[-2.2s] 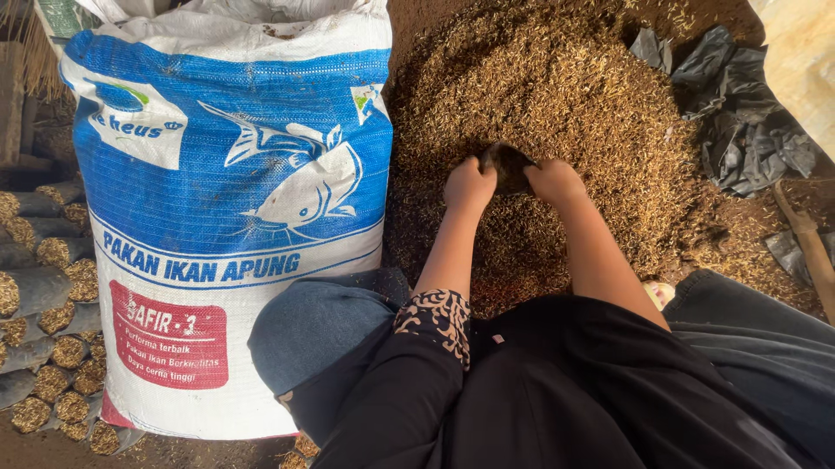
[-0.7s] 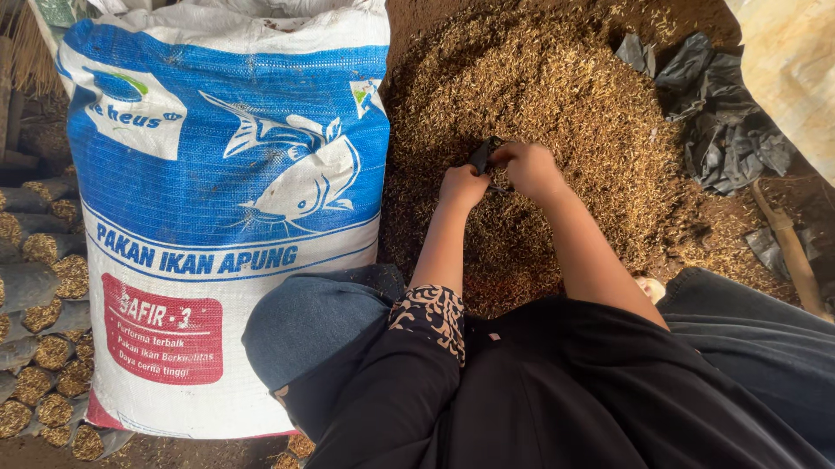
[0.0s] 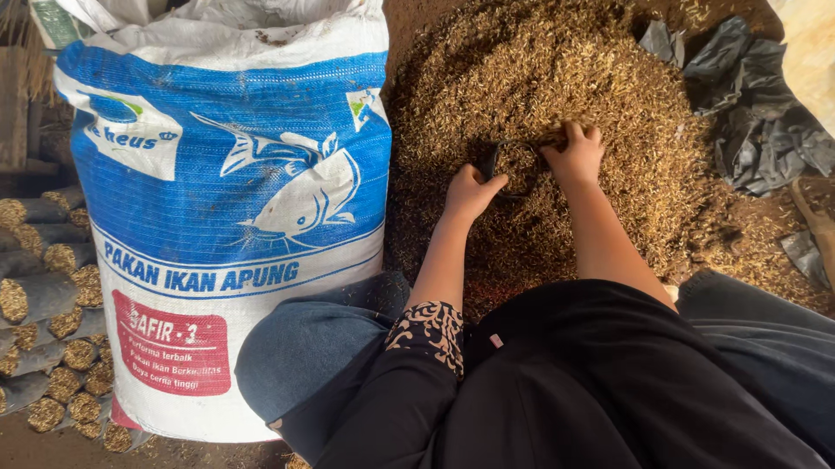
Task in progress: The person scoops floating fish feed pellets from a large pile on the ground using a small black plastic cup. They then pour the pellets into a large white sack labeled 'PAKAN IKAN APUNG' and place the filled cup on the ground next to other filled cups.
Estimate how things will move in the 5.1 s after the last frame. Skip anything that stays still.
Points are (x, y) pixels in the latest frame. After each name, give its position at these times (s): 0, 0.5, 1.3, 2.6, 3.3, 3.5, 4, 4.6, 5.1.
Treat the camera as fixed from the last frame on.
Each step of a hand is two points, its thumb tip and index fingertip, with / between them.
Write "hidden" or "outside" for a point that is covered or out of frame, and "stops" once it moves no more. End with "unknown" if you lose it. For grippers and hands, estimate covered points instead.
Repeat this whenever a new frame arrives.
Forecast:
left hand: (502, 180)/(484, 186) (500, 174)/(487, 172) (496, 170)/(489, 167) (508, 182)/(487, 204) (505, 182)/(495, 202) (503, 185)/(492, 200) (501, 176)/(486, 186) (494, 182)/(489, 185) (475, 164)/(466, 175)
right hand: (545, 153)/(566, 123) (532, 164)/(519, 141) (520, 201)/(507, 163) (518, 187)/(539, 185) (535, 208)/(548, 183) (532, 220)/(542, 186) (529, 163)/(537, 140) (532, 184)/(517, 171) (538, 155)/(550, 156)

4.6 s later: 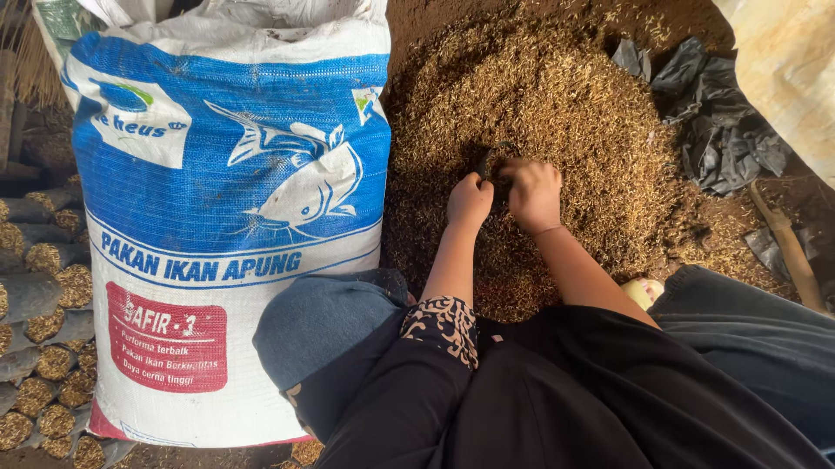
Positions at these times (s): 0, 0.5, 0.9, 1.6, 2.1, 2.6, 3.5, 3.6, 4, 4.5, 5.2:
left hand: (485, 183)/(480, 187) (466, 166)/(457, 178) (460, 153)/(465, 173) (474, 151)/(494, 145) (496, 166)/(477, 159) (484, 175)/(476, 182) (490, 162)/(483, 153) (491, 160)/(485, 153) (490, 158)/(484, 156) (465, 163)/(466, 162) (483, 177)/(472, 172)
right hand: (521, 183)/(506, 172) (526, 156)/(536, 158) (526, 151)/(532, 157) (531, 149)/(508, 148) (539, 175)/(533, 161) (506, 186)/(513, 153) (510, 161)/(516, 153) (499, 159)/(512, 153) (528, 160)/(521, 155) (534, 208)/(532, 191) (509, 186)/(524, 152)

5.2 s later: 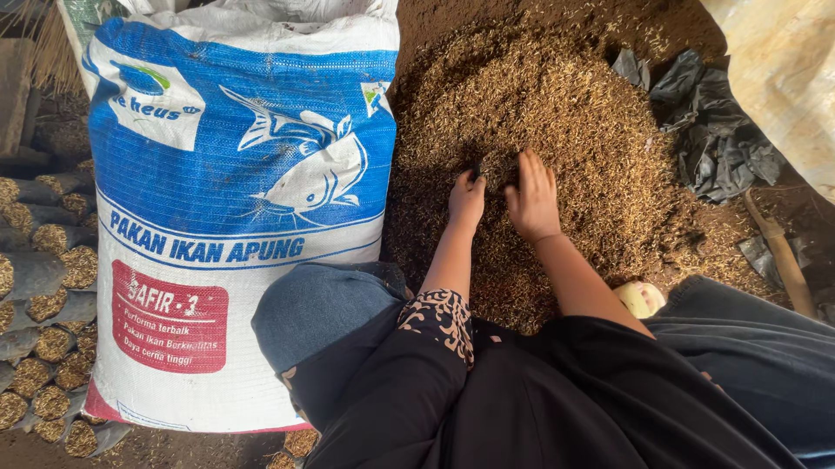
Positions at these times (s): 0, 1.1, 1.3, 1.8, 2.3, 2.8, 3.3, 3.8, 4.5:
left hand: (484, 176)/(474, 171) (491, 168)/(483, 159) (488, 171)/(472, 170) (487, 176)/(476, 195) (479, 173)/(471, 167) (494, 178)/(485, 154) (494, 161)/(495, 154) (469, 160)/(473, 155) (473, 172)/(463, 169)
right hand: (510, 185)/(525, 152) (503, 163)/(509, 157) (531, 182)/(531, 180) (530, 189)/(529, 184) (496, 194)/(505, 160) (498, 193)/(504, 160) (507, 168)/(508, 149) (479, 197)/(490, 162) (488, 211)/(502, 147)

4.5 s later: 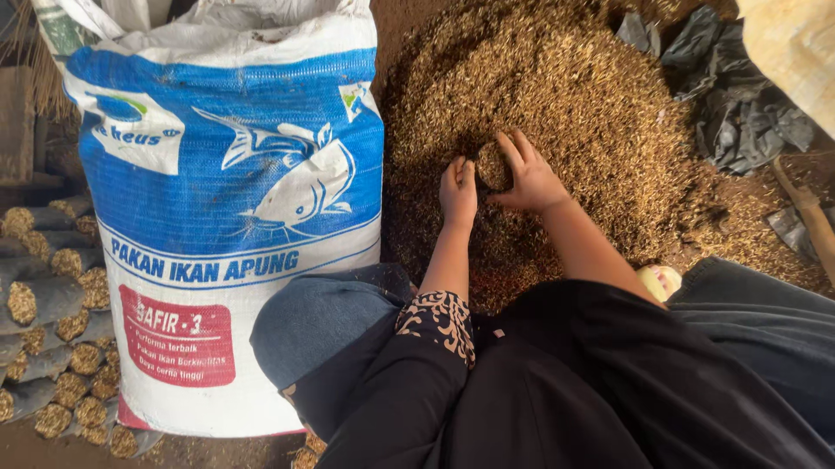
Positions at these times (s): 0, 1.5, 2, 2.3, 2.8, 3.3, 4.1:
small black plastic planting bag: (493, 168) (492, 169) (493, 166) (490, 167) (499, 165) (500, 181) (512, 162)
left hand: (473, 159)/(463, 156) (469, 153)/(472, 149) (477, 159)/(471, 151) (469, 159)/(468, 159) (489, 167)/(479, 162) (489, 163)/(480, 167) (509, 140)/(477, 142)
right hand: (491, 199)/(501, 131) (484, 204)/(488, 167) (486, 188)/(498, 145) (492, 197)/(493, 132) (493, 198)/(513, 133) (491, 201)/(505, 151) (547, 118)/(533, 143)

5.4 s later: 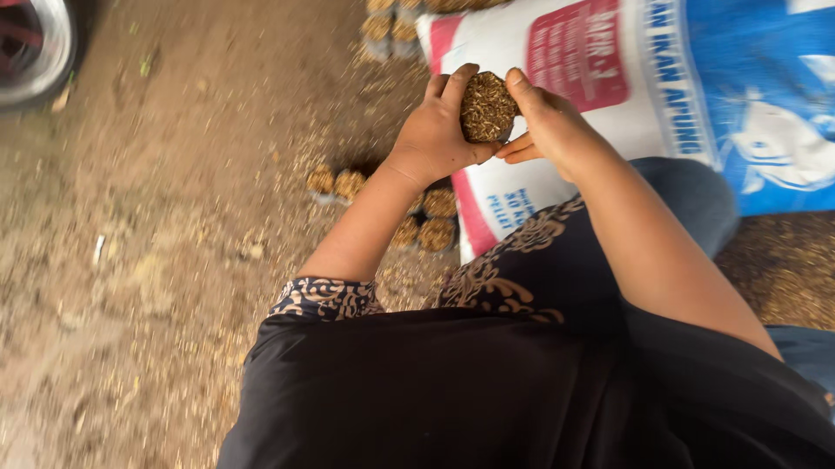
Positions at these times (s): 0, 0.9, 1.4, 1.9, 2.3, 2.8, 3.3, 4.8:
small black plastic planting bag: (487, 109) (331, 222) (339, 218) (334, 216) (334, 216) hidden hidden hidden
left hand: (491, 154)/(471, 65) (350, 222)/(309, 219) (356, 213)/(323, 215) (429, 170)/(407, 144) (571, 101)/(577, 63) outside outside (764, 338)/(749, 327)
right hand: (516, 70)/(510, 90) (385, 184)/(394, 196) (401, 184)/(403, 187) (423, 150)/(423, 152) (639, 67)/(599, 64) outside outside (769, 378)/(776, 377)

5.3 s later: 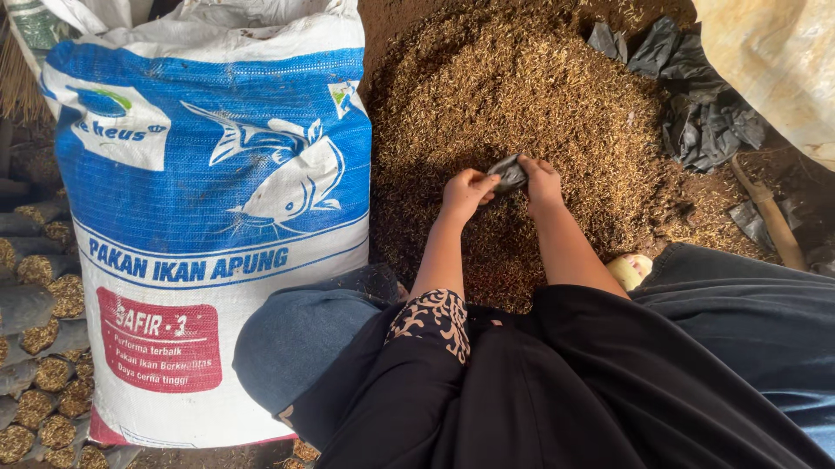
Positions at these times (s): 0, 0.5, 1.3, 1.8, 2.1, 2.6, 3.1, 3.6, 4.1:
crumpled gray plastic planting bag: (506, 175) (509, 177) (507, 160) (556, 153) (590, 159) (828, 225) stops
small dark plastic planting bag: (608, 42) (608, 42) (608, 42) (608, 42) (608, 42) (608, 42) (608, 42) (604, 35) (603, 60)
left hand: (496, 176)/(490, 182) (490, 171)/(492, 174) (495, 167)/(481, 153) (536, 170)/(537, 154) (562, 178)/(560, 173) (553, 159)/(552, 154) (528, 134)/(527, 130) (511, 130)/(512, 128) (527, 126)/(527, 123)
right hand: (518, 152)/(520, 160) (519, 142)/(517, 153) (524, 144)/(517, 147) (575, 144)/(562, 140) (616, 150)/(609, 152) (673, 160)/(628, 179) (626, 85)/(605, 94) (566, 40)/(584, 22) (623, 55)/(623, 56)

